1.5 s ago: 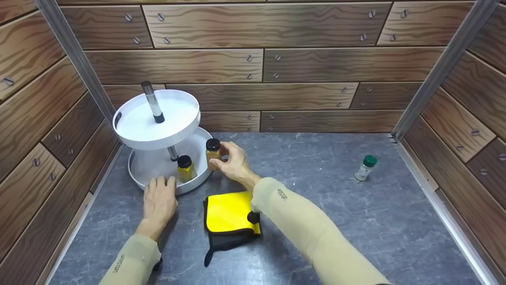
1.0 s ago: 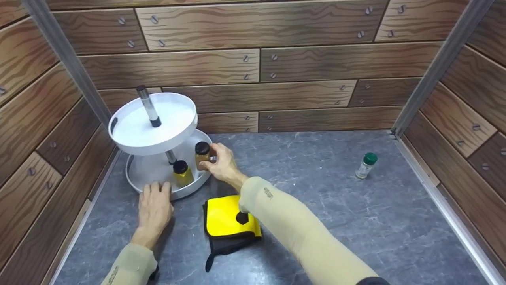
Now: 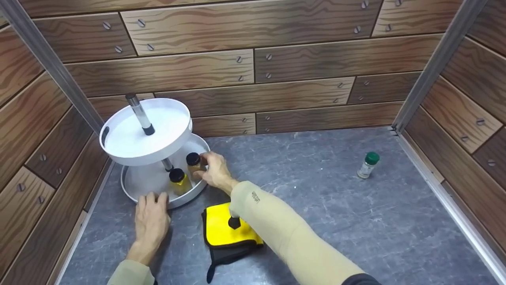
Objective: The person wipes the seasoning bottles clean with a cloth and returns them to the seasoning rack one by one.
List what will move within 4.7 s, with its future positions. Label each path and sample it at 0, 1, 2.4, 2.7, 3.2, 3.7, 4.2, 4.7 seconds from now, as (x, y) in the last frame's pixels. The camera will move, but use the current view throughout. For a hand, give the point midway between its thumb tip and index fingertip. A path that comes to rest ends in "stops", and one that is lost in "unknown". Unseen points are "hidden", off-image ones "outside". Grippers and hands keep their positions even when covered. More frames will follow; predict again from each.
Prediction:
left hand: (173, 206) (176, 203) (214, 200) (215, 203) (220, 207) (224, 213) stops
right hand: (206, 169) (212, 168) (291, 185) (317, 185) (353, 184) (375, 172) stops

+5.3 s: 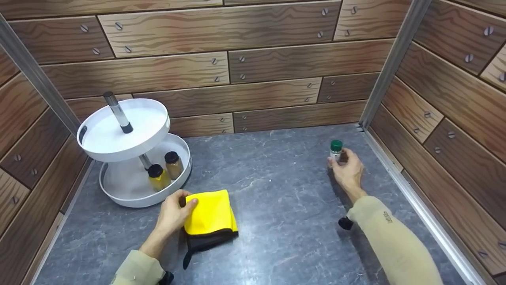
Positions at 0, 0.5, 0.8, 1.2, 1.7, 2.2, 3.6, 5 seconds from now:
yellow and black cloth: (210, 217) (208, 212) (208, 207) (212, 202) (216, 197) (223, 193) (247, 191) (248, 195)
green-capped clear seasoning bottle: (335, 153) (326, 154) (318, 160) (309, 170) (294, 178) (276, 188) (259, 197) (261, 195)
left hand: (203, 201) (204, 196) (206, 191) (212, 185) (219, 180) (227, 178) (258, 193) (258, 197)
right hand: (340, 157) (330, 159) (323, 165) (313, 175) (298, 183) (282, 193) (265, 199) (267, 200)

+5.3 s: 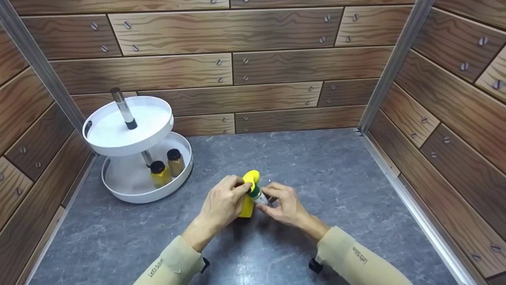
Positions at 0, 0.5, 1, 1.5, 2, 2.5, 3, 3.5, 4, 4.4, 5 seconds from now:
green-capped clear seasoning bottle: (259, 196) (261, 190) (257, 197) (261, 189) (267, 185) (270, 185) (264, 186) (265, 178) (264, 181) (260, 190) (267, 174)
left hand: (257, 190) (256, 192) (256, 188) (256, 190) (247, 183) (248, 179) (253, 181) (262, 194) (261, 194) (259, 185) (262, 201)
right hand: (264, 201) (266, 197) (262, 202) (266, 197) (272, 192) (276, 189) (270, 190) (271, 184) (269, 186) (267, 193) (272, 181)

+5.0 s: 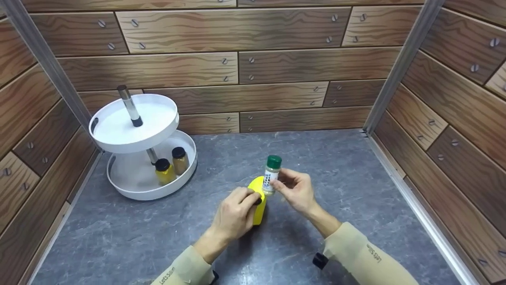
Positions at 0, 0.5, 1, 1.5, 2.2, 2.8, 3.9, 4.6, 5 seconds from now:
yellow and black cloth: (257, 201) (258, 209) (253, 199) (249, 198) (247, 198) (247, 198) (251, 200) stops
green-capped clear seasoning bottle: (271, 174) (268, 182) (267, 193) (279, 197) (279, 207) (278, 207) (277, 204) (265, 194) (260, 194)
left hand: (266, 200) (264, 194) (258, 186) (251, 185) (249, 184) (249, 185) (251, 186) (252, 185) (256, 188)
right hand: (277, 181) (274, 187) (274, 196) (284, 201) (285, 209) (284, 211) (282, 209) (270, 200) (267, 199)

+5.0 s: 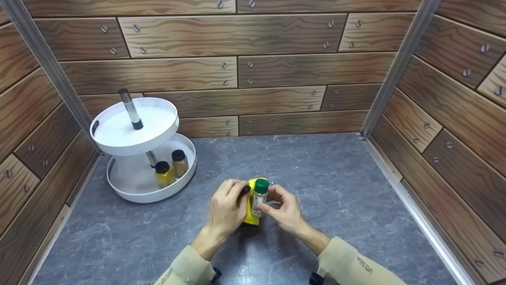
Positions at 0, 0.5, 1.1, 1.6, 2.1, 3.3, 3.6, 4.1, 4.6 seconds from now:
green-capped clear seasoning bottle: (259, 196) (263, 190) (262, 187) (259, 194) (265, 182) (266, 193) (277, 194) (286, 202) (286, 202)
left hand: (255, 189) (262, 198) (260, 193) (258, 187) (261, 199) (253, 188) (249, 188) stops
right hand: (266, 201) (269, 196) (269, 194) (266, 198) (271, 189) (272, 198) (283, 198) (291, 205) (291, 205)

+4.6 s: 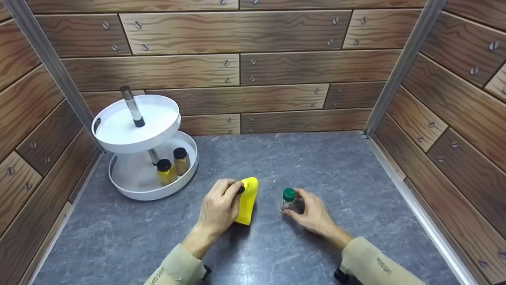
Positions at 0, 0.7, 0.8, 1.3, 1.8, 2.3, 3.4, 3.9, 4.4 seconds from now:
yellow and black cloth: (246, 200) (245, 201) (245, 201) (250, 202) (255, 201) (258, 199) (262, 198) (260, 200) (259, 202)
green-capped clear seasoning bottle: (288, 201) (288, 201) (287, 201) (285, 201) (282, 197) (277, 192) (273, 186) (273, 182) (268, 189)
left hand: (250, 188) (248, 189) (248, 189) (253, 189) (257, 188) (261, 186) (269, 193) (268, 198) (266, 188)
right hand: (293, 203) (293, 205) (292, 205) (291, 206) (287, 203) (282, 199) (275, 192) (277, 188) (273, 196)

